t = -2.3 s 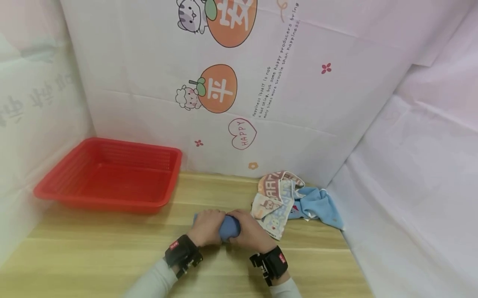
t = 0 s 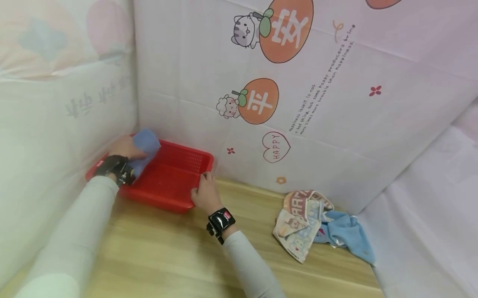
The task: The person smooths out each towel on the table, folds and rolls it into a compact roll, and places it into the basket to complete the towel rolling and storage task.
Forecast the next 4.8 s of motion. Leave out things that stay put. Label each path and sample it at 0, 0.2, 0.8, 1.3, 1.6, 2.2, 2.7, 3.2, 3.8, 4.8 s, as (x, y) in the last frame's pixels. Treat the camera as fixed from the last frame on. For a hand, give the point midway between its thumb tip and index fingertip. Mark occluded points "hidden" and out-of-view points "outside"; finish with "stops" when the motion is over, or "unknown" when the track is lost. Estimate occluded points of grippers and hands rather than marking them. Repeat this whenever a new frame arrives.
periwinkle blue rolled towel: (146, 148) (145, 150) (143, 165) (146, 166) (137, 169) stops
striped towel with RABBIT lettering: (300, 223) (300, 223) (300, 223) (300, 223) (300, 223) (300, 223) (305, 216) (296, 220) (279, 230) (258, 232)
left hand: (146, 151) (143, 154) (140, 162) (148, 158) (171, 154) (236, 202) (255, 214) (260, 221) (246, 228) (235, 205)
right hand: (202, 184) (202, 184) (202, 184) (201, 185) (201, 183) (251, 205) (286, 226) (266, 229) (234, 232) (272, 230)

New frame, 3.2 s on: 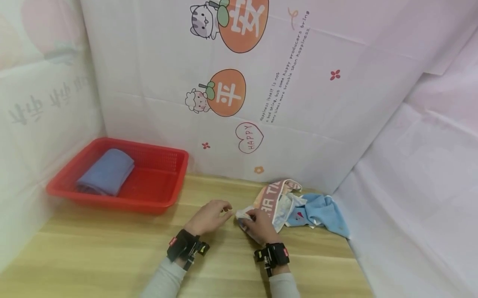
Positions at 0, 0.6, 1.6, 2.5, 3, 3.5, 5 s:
striped towel with RABBIT lettering: (273, 207) (256, 219) (236, 223) (232, 219) (235, 206) (245, 184) (233, 233)
left hand: (237, 212) (224, 221) (210, 199) (211, 185) (207, 168) (210, 143) (181, 238)
right hand: (245, 220) (212, 226) (251, 219) (270, 225) (291, 210) (310, 184) (291, 254)

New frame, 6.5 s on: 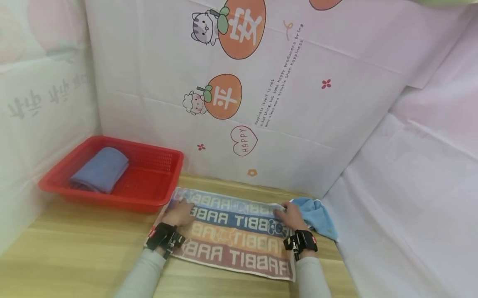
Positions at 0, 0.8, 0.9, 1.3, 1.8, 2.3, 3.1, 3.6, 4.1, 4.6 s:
striped towel with RABBIT lettering: (228, 233) (226, 227) (227, 226) (225, 225) (226, 224) (225, 223) (227, 221) (227, 221) (230, 231) (233, 232)
left hand: (198, 213) (199, 211) (200, 211) (200, 209) (200, 207) (201, 207) (188, 237) (179, 235) (178, 238) (180, 222)
right hand: (281, 212) (265, 214) (265, 215) (265, 214) (264, 214) (267, 228) (275, 250) (277, 250) (292, 261) (304, 256)

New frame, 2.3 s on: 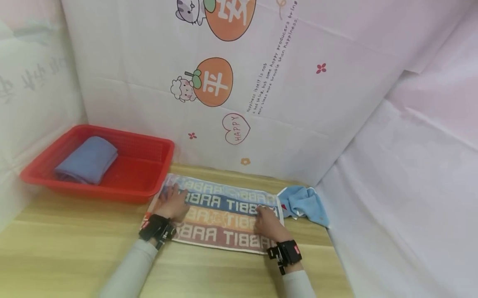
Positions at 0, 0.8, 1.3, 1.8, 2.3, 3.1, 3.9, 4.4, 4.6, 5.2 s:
striped towel with RABBIT lettering: (217, 214) (218, 212) (219, 212) (221, 222) (223, 223) (223, 208) (224, 209) (221, 209) stops
left hand: (192, 198) (178, 229) (169, 227) (167, 230) (169, 214) (177, 183) (187, 191) (189, 199) (189, 198) (186, 202)
right hand: (260, 219) (267, 240) (269, 240) (284, 251) (295, 246) (288, 203) (264, 213) (264, 216) (267, 215) (285, 214)

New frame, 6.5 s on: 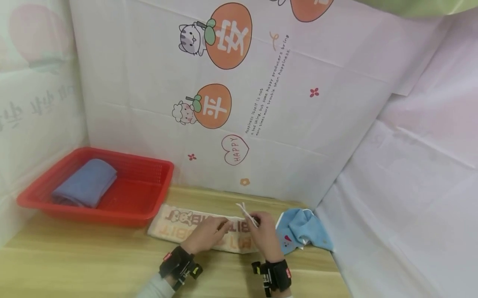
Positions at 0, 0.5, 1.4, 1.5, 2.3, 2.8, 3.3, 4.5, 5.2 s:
striped towel with RABBIT lettering: (207, 227) (196, 223) (201, 224) (200, 223) (201, 225) (214, 228) (215, 229) (212, 230) (213, 225)
left hand: (236, 226) (232, 220) (208, 202) (207, 199) (200, 195) (194, 209) (200, 219) (206, 223) (209, 246)
right hand: (250, 218) (223, 220) (242, 225) (237, 226) (233, 237) (252, 240) (242, 227) (217, 258) (217, 265)

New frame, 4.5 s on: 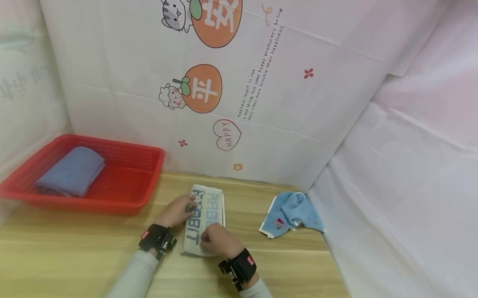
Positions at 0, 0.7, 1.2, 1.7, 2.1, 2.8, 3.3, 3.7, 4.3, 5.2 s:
left hand: (199, 211) (202, 234) (202, 241) (200, 235) (202, 241) (206, 233) (205, 234) (205, 231) (206, 226) (207, 230)
right hand: (211, 246) (211, 252) (207, 243) (213, 243) (212, 238) (214, 235) stops

